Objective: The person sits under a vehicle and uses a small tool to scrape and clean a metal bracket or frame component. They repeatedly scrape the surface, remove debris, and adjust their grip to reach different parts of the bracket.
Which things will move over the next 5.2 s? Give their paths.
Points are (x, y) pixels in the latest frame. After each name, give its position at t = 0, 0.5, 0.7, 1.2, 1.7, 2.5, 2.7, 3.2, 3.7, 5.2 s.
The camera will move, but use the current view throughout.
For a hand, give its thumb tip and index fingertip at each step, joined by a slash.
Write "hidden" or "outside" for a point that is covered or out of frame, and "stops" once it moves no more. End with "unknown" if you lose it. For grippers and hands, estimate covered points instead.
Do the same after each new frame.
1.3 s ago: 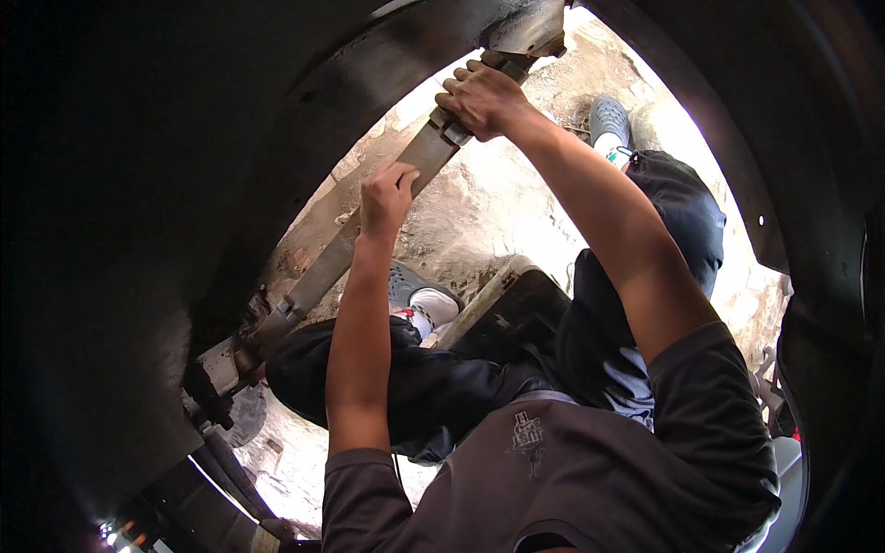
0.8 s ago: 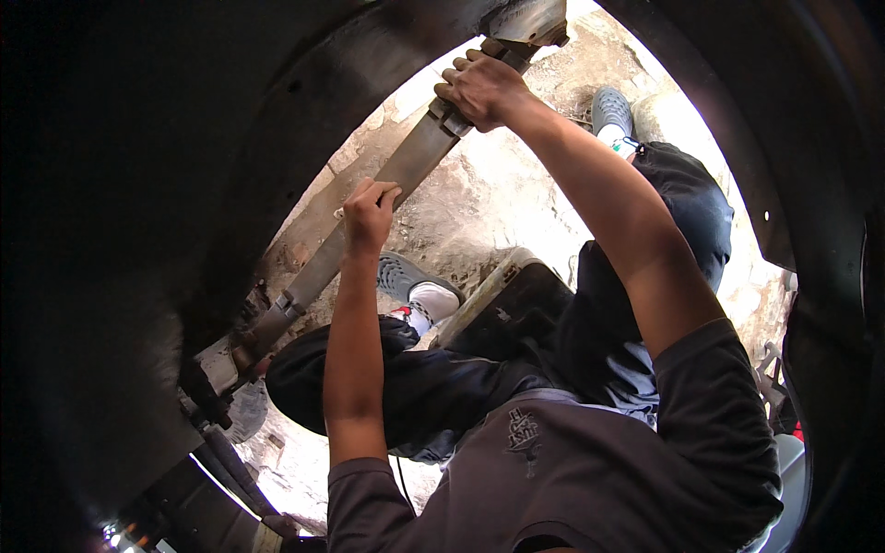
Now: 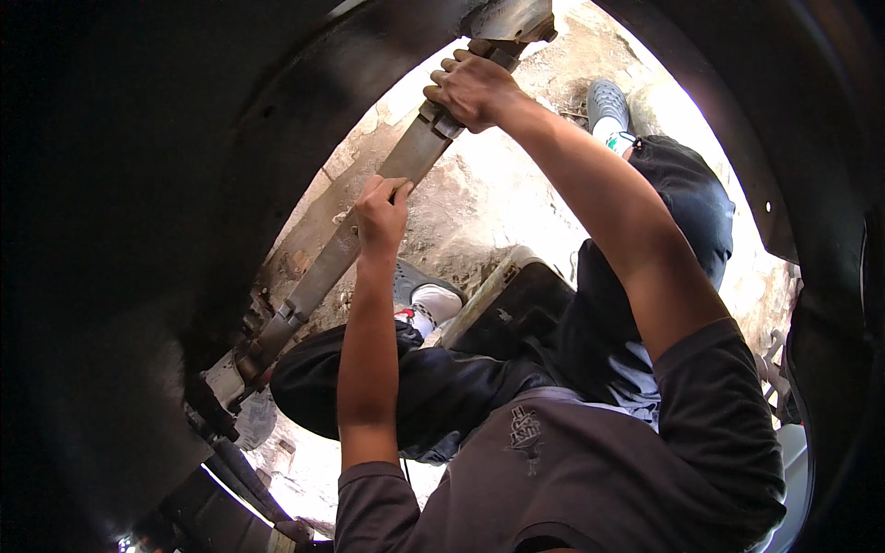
small scraping tool: (394, 192) (400, 164) (402, 188) (392, 159) (391, 166) (395, 161) (404, 174) (408, 172) (393, 170) (389, 139)
left hand: (406, 183)/(403, 179) (411, 154)/(406, 154) (414, 177)/(409, 176) (401, 151)/(398, 153) (401, 158)/(397, 162) (404, 154)/(400, 159) (411, 166)/(406, 170) (414, 166)/(410, 172) (404, 166)/(401, 166) (399, 138)/(393, 145)

